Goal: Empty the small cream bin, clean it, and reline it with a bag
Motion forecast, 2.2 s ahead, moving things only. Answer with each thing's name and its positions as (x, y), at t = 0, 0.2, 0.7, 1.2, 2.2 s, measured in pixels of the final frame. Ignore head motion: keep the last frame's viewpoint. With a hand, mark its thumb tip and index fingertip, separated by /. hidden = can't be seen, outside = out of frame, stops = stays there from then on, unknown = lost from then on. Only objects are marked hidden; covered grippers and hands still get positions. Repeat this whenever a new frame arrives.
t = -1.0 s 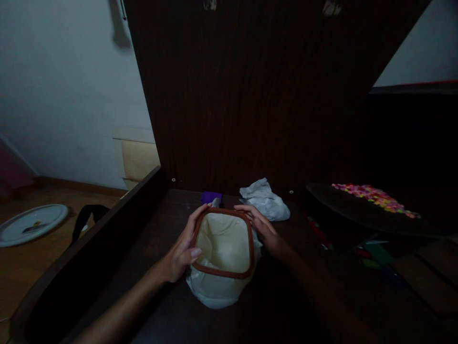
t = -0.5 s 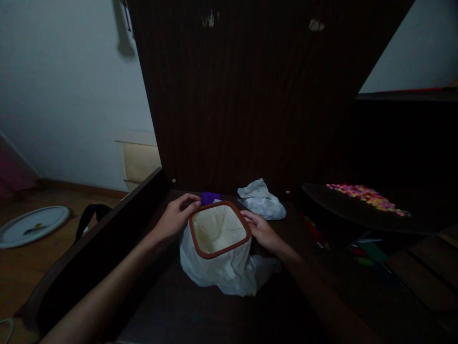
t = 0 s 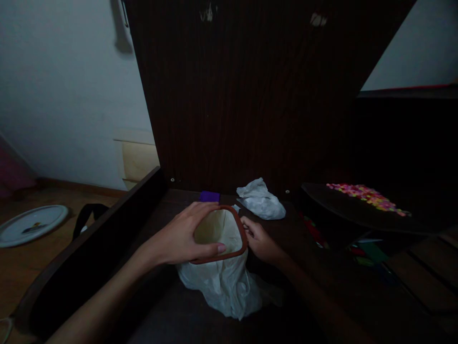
left hand: (223, 247)/(222, 208) (223, 259)/(222, 208) (217, 265)/(220, 206) (214, 268)/(218, 206) (202, 249)/(209, 196)
right hand: (235, 229)/(237, 234) (237, 230)/(239, 237) (242, 231)/(239, 234) (237, 238)/(224, 230) (243, 236)/(236, 206)

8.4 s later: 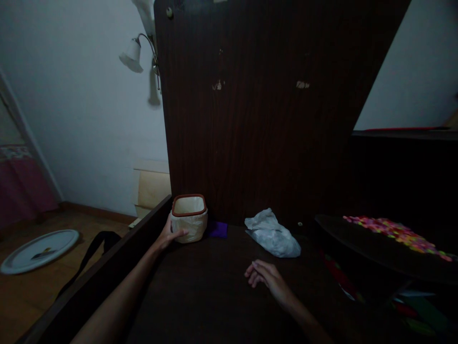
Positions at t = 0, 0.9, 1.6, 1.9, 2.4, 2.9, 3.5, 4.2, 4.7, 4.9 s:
small cream bin: (190, 219) (193, 220) (200, 218) (197, 219) (200, 218) (192, 216) stops
brown bin rim ring: (189, 205) (193, 205) (201, 205) (197, 205) (200, 206) (193, 204) stops
white plastic liner bag: (190, 223) (193, 224) (200, 222) (197, 223) (203, 222) (196, 220) (192, 223) stops
left hand: (188, 229)/(182, 210) (190, 229)/(186, 213) (203, 234)/(189, 208) (199, 234)/(181, 207) (211, 236)/(203, 214) (204, 228)/(197, 212) (211, 260)/(220, 244) (226, 289)/(233, 262) (221, 301)/(231, 265) (223, 300)/(232, 264)
right hand: (253, 261)/(247, 275) (252, 264)/(248, 279) (251, 264)/(248, 278) (251, 265)/(248, 278) (251, 265)/(248, 278) (251, 266)/(248, 279) (253, 279)/(247, 275) (243, 291)/(238, 266) (246, 298)/(238, 269) (245, 298)/(238, 269)

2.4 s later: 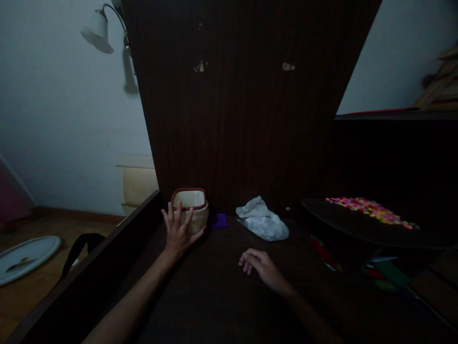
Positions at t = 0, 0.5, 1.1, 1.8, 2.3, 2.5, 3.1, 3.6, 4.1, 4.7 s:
white plastic liner bag: (193, 215) (186, 213) (181, 216) stops
left hand: (203, 228)/(192, 207) (194, 221)/(185, 205) (203, 251)/(210, 235) (219, 277)/(225, 250) (215, 288)/(224, 254) stops
right hand: (242, 251)/(240, 264) (243, 252)/(240, 265) (245, 264)/(239, 261) (236, 276)/(230, 254) (238, 282)/(231, 257) stops

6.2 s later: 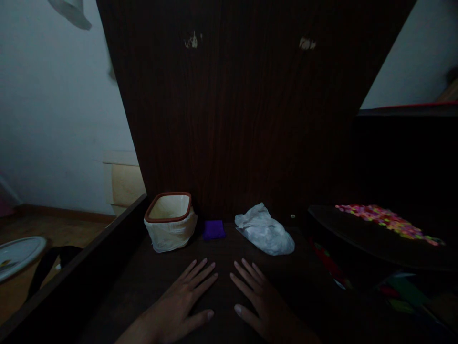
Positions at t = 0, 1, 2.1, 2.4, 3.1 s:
right hand: (237, 310)/(228, 277) (236, 309)/(228, 276) (236, 309)/(228, 276) (236, 309)/(228, 276) (224, 274)/(216, 268)

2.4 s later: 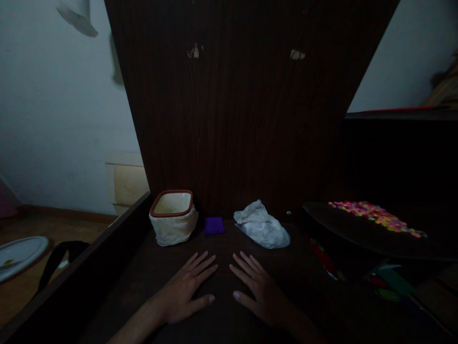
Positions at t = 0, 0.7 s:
right hand: (235, 297)/(228, 268) (223, 265)/(216, 260)

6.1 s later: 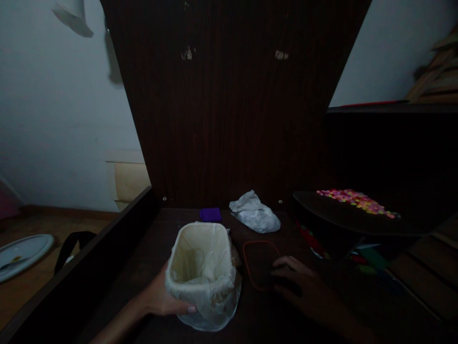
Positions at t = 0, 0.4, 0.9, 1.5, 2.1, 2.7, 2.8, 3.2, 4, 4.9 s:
white plastic liner bag: hidden (203, 277) (206, 259) (198, 260) (191, 227) (190, 200) (198, 199) (212, 198) (208, 215) (202, 221)
right hand: (277, 287)/(268, 279) (241, 297)/(235, 286) (245, 275)/(233, 263) (240, 247)/(233, 215) (195, 234)/(183, 222) (190, 219)/(187, 213) (195, 220)/(194, 212) (217, 197)/(208, 189) (212, 215)/(217, 192) (204, 214)/(196, 212)

